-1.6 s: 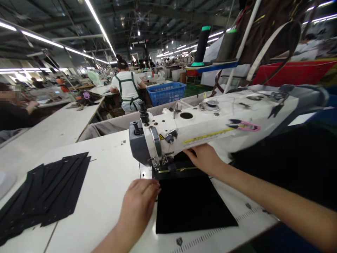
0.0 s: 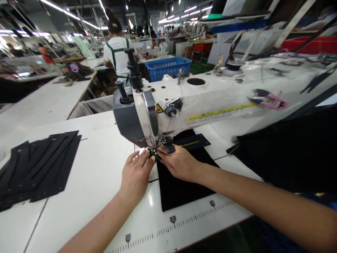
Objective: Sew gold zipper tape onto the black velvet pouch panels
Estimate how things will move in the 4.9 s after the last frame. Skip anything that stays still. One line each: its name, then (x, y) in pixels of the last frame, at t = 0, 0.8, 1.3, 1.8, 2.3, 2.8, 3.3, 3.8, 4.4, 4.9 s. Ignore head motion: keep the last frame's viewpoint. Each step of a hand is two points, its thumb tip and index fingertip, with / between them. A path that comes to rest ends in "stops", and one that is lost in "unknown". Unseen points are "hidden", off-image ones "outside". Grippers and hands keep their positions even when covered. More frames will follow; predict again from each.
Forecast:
right hand: (162, 159)/(156, 154) (162, 159)/(157, 154) (161, 158)/(157, 154) (161, 158)/(157, 155) (161, 157)/(157, 155) (161, 158)/(155, 155) (173, 143)/(170, 147) (178, 132)/(181, 143) (177, 132)/(176, 141) (161, 158)/(155, 154)

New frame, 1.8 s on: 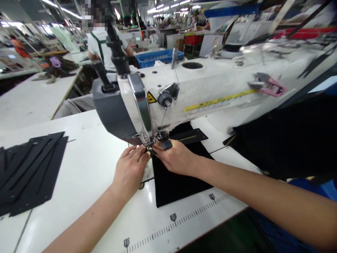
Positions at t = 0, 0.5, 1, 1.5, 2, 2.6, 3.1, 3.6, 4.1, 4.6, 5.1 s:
right hand: (157, 155)/(152, 152) (157, 154)/(152, 153) (157, 155)/(150, 152) (169, 138)/(166, 143) (173, 126)/(177, 138) (172, 127)/(172, 136) (157, 155)/(151, 151) (157, 154)/(152, 152) (156, 153)/(153, 152) (156, 152)/(153, 151) (155, 153)/(150, 153)

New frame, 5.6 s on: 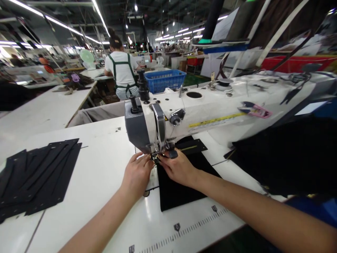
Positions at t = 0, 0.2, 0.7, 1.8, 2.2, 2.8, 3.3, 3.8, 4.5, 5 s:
black velvet pouch panel with gold zipper strip: (184, 174) (185, 176) (183, 175) (191, 197) (184, 200) (183, 199) (186, 192) (183, 196) (182, 195) (184, 194)
left hand: (154, 163)/(154, 164) (153, 162)/(154, 165) (151, 161)/(153, 163) (164, 195)/(173, 190) (167, 174)/(167, 172) (153, 209)/(159, 210) (151, 181)/(158, 180) (152, 181)/(158, 181) (153, 181)/(159, 180) (154, 180)/(160, 177)
right hand: (161, 163)/(157, 160) (161, 162)/(158, 161) (161, 161)/(156, 158) (193, 169)/(199, 184) (193, 175)/(184, 179) (190, 149)/(181, 151) (189, 149)/(182, 148) (170, 172)/(171, 171) (169, 171)/(164, 166) (166, 171)/(159, 163)

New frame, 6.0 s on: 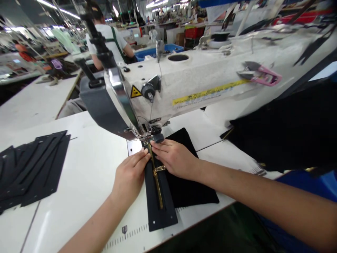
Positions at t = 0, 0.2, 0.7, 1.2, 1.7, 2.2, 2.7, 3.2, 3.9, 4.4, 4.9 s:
black velvet pouch panel with gold zipper strip: (174, 176) (174, 175) (173, 166) (172, 163) (169, 156) (169, 149) (168, 149) (171, 148) (170, 148) (169, 152) (165, 149)
left hand: (144, 163)/(151, 156) (146, 163)/(152, 157) (145, 158)/(149, 154) (145, 168)/(152, 161) (146, 160)/(151, 155) (143, 162)/(150, 155) (145, 165)/(151, 157) (151, 176)/(156, 166) (148, 180)/(157, 169) (148, 179)/(155, 171) (146, 171)/(153, 167)
right hand: (156, 156)/(150, 149) (157, 157)/(150, 150) (156, 152)/(148, 148) (157, 170)/(151, 156) (157, 161)/(151, 149) (154, 154)/(150, 147) (155, 158)/(151, 149) (164, 176)/(157, 171) (161, 185)/(157, 174) (167, 178)/(154, 169) (162, 174)/(151, 164)

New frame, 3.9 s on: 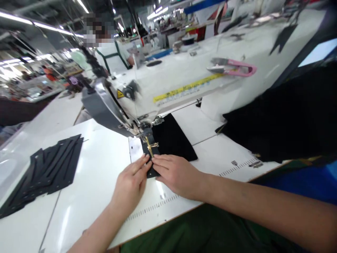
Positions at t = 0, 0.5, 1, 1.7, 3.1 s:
left hand: (144, 172)/(152, 163) (143, 170)/(151, 164) (142, 164)/(149, 161) (142, 163)/(149, 157) (139, 160)/(147, 158)
right hand: (155, 176)/(152, 167) (161, 170)/(150, 162) (155, 166)/(147, 158) (147, 141)/(152, 142) (153, 161)/(145, 155)

